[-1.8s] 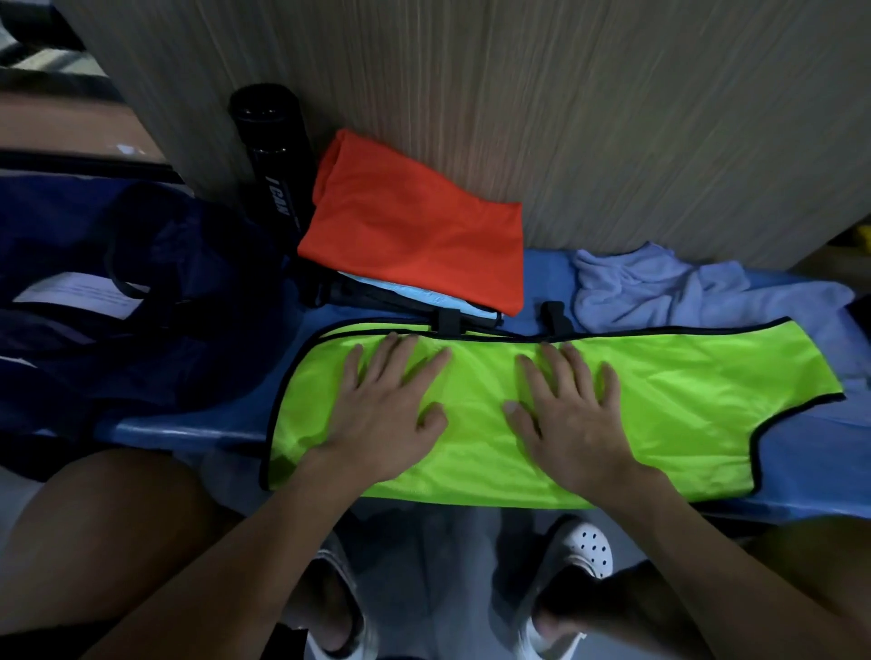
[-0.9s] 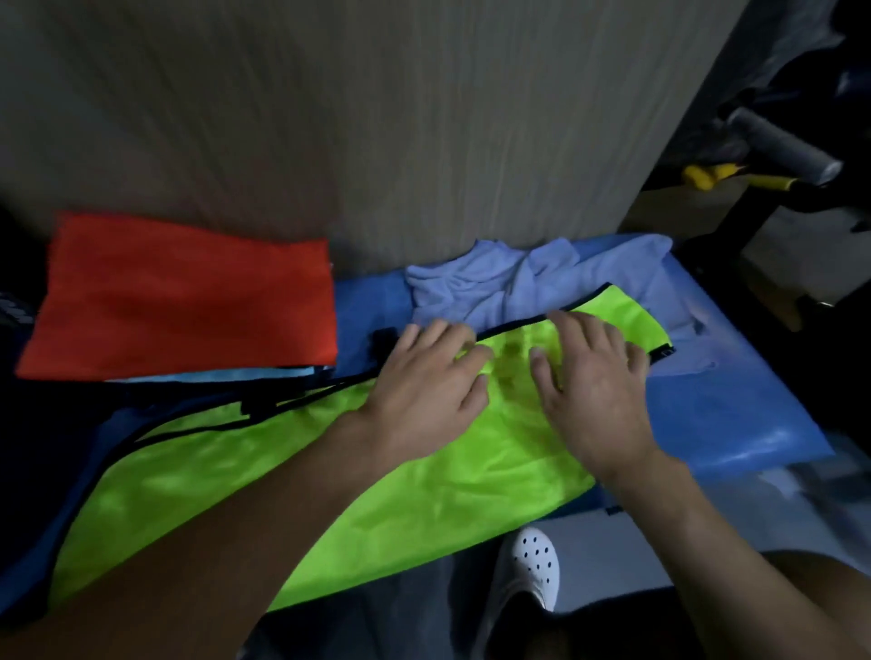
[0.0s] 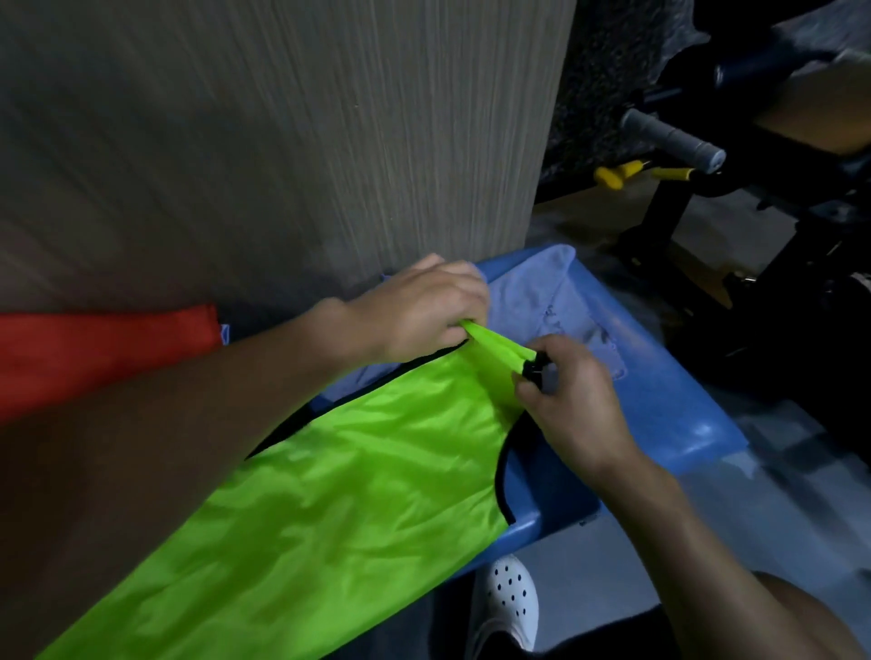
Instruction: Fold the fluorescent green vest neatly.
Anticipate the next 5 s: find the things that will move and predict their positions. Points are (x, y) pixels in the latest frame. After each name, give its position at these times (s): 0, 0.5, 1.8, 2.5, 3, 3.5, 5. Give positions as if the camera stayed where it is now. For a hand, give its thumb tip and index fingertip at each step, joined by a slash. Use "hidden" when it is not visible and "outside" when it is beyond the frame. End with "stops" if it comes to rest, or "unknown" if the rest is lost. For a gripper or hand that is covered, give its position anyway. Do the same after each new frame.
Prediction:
fluorescent green vest: (340, 510) (271, 555) (283, 560) (352, 471) (368, 470) (348, 468) (366, 434)
left hand: (462, 338)/(468, 337) (297, 440)/(316, 433) (400, 369)/(398, 361) (390, 309)/(388, 286) (297, 534)/(328, 482) (231, 551)/(264, 511) (115, 636)/(174, 566)
right hand: (518, 381)/(519, 364) (359, 519)/(359, 489) (459, 436)/(481, 453) (465, 352)/(474, 330) (360, 521)/(370, 470) (337, 529)/(343, 477) outside

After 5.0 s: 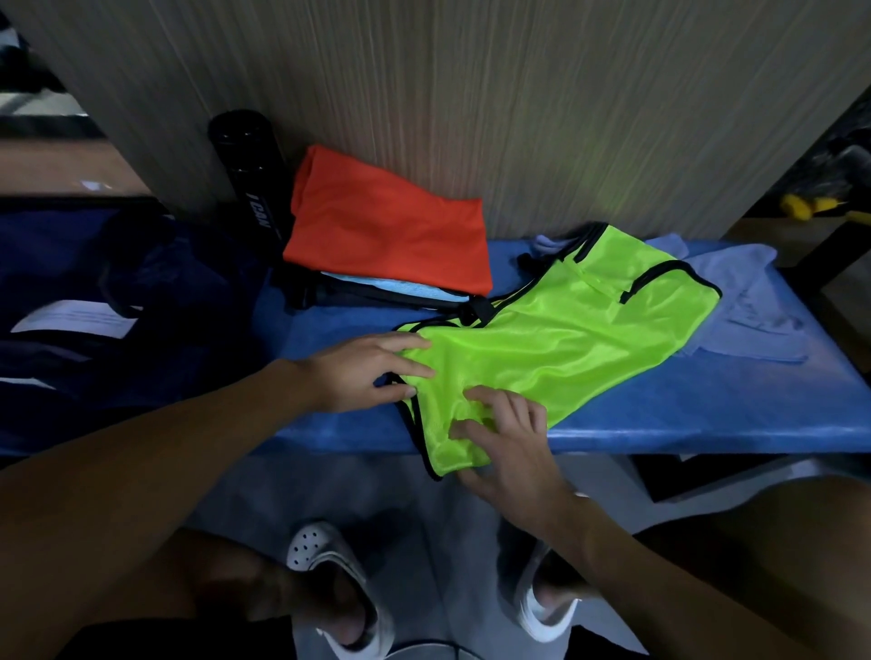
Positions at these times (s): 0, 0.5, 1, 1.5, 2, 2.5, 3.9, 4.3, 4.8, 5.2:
fluorescent green vest: (551, 343) (554, 339) (573, 339) (597, 337) (617, 344) (608, 338) (622, 334) (623, 338) (625, 336) (641, 343)
left hand: (415, 391)/(431, 371) (407, 427)/(430, 373) (423, 426)/(452, 371) (460, 344)/(459, 358) (563, 334)/(552, 345) (563, 301)/(565, 289) (521, 367)/(515, 367) (530, 382)/(525, 381) (531, 386)/(534, 383) (517, 379)/(519, 366)
right hand: (455, 471)/(450, 434) (486, 428)/(484, 435) (547, 390)/(560, 430) (544, 394)/(557, 358) (664, 362)/(663, 356) (666, 337)/(695, 312) (625, 449)/(630, 406) (622, 462)/(627, 411) (637, 439)/(634, 422) (682, 451)/(669, 433)

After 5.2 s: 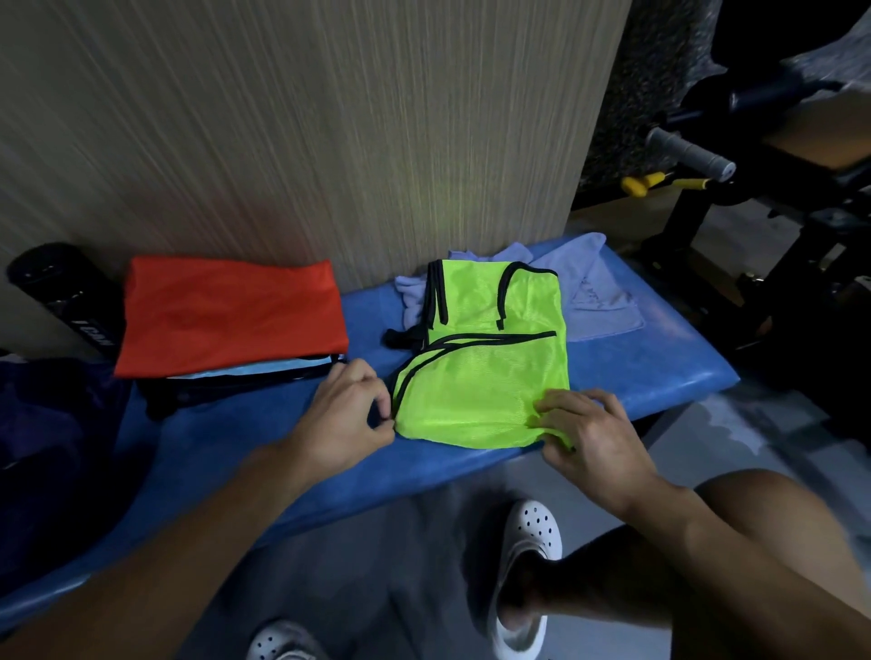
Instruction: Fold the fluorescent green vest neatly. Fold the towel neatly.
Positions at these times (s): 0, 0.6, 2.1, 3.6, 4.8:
fluorescent green vest: (487, 357) (497, 352) (495, 349) (212, 291) (207, 303)
left hand: (388, 423)/(382, 412) (429, 444)/(442, 397) (456, 344)/(420, 310) (214, 280)/(214, 246) (396, 312)/(401, 300)
right hand: (550, 445)/(537, 431) (562, 419)/(548, 404) (549, 334)/(582, 306) (301, 289)/(320, 262) (454, 330)/(465, 315)

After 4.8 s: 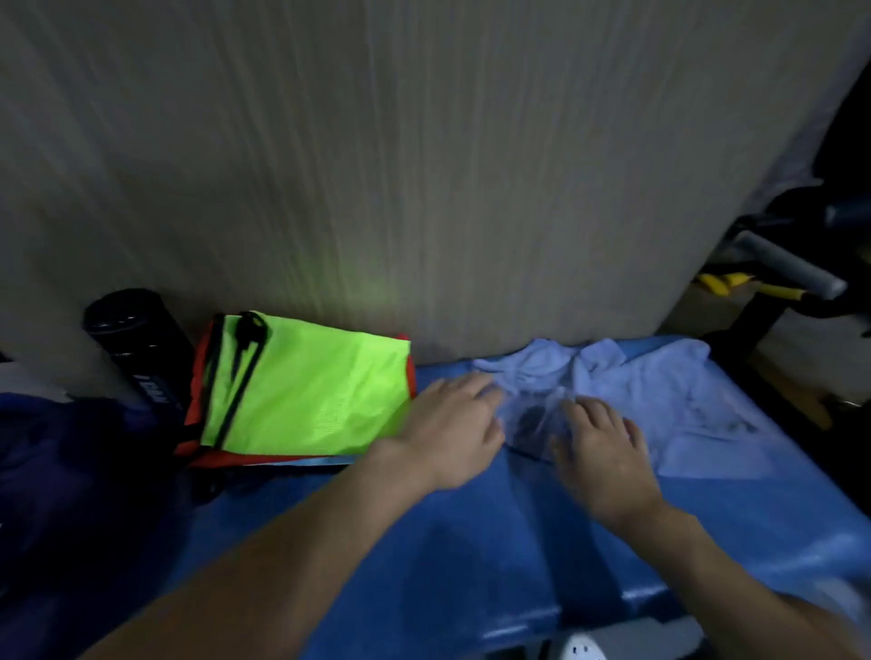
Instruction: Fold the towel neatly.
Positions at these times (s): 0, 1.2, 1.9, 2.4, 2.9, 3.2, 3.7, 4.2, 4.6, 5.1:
lavender-blue towel: (633, 401) (597, 464) (601, 527) (607, 532) (650, 468) (709, 466) (714, 517) (735, 561) (711, 367) (613, 510)
left hand: (499, 418)/(496, 397) (489, 463)/(481, 472) (527, 498)/(505, 477) (520, 492)/(509, 512) (498, 332)/(500, 346) (545, 327)/(561, 262) (527, 340)/(544, 314) (555, 390)/(535, 423) (548, 196)/(565, 205) (484, 506)/(496, 541)
right hand: (554, 443)/(562, 422) (713, 493)/(723, 511) (738, 521)/(759, 476) (741, 530)/(756, 557) outside outside outside outside outside (824, 596)/(813, 606)

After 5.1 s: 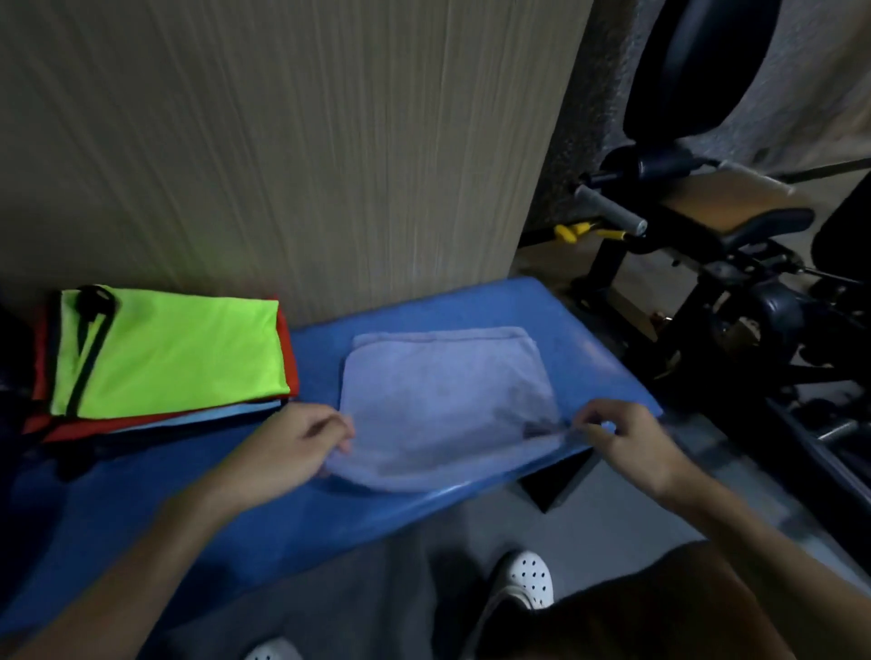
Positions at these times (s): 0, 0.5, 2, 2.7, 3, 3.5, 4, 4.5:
lavender-blue towel: (446, 408) (433, 437) (434, 454) (446, 443) (455, 433) (542, 428) (550, 464) (548, 453)
left hand: (343, 425)/(353, 449) (385, 424)/(392, 410) (385, 415)/(369, 413) (369, 397)/(363, 398) (354, 376)/(354, 372) (345, 327)/(374, 315) (325, 315)/(332, 302) (304, 332)/(300, 338)
right hand: (587, 436)/(575, 442) (505, 413)/(501, 391) (520, 406)/(526, 396) (542, 367)/(566, 370) (587, 350)/(596, 352) (755, 312)/(773, 316) (806, 306)/(811, 320) (815, 310)/(823, 323)

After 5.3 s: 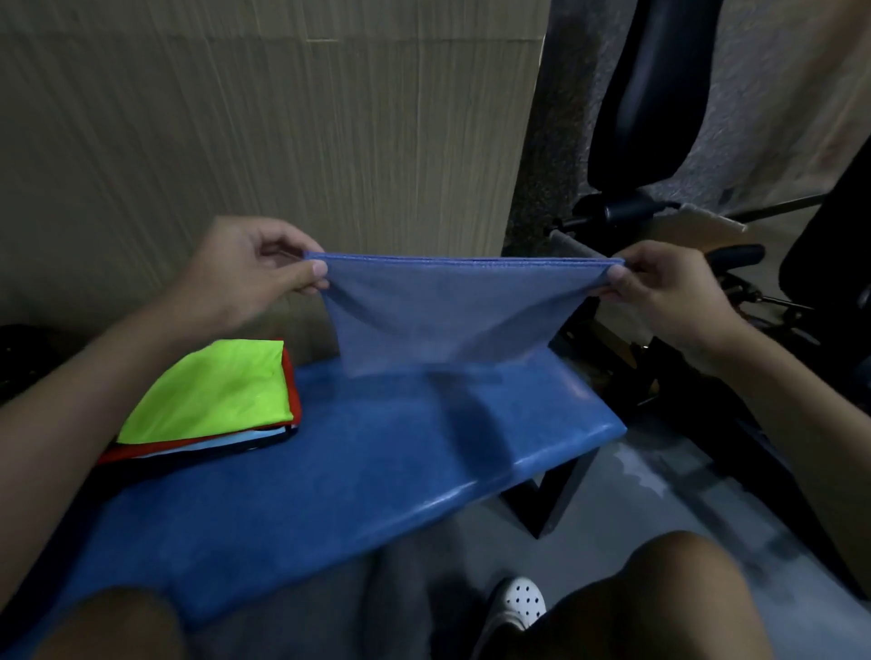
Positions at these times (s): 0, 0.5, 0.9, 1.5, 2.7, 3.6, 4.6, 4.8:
lavender-blue towel: (452, 310) (437, 466) (438, 449) (436, 446) (434, 442) (428, 458) (410, 477) (411, 477)
left hand: (320, 272)/(325, 262) (340, 511)/(339, 496) (343, 411)/(346, 409) (347, 410)/(348, 413) (411, 453)/(407, 416) (402, 449)/(402, 430) (378, 418)/(369, 399) (373, 407)/(355, 392)
right hand: (608, 269)/(603, 274) (577, 483)/(578, 492) (538, 403)/(543, 418) (516, 398)/(525, 406) (454, 437)/(456, 419) (446, 425)/(461, 424) (435, 406)/(456, 377) (437, 404)/(452, 389)

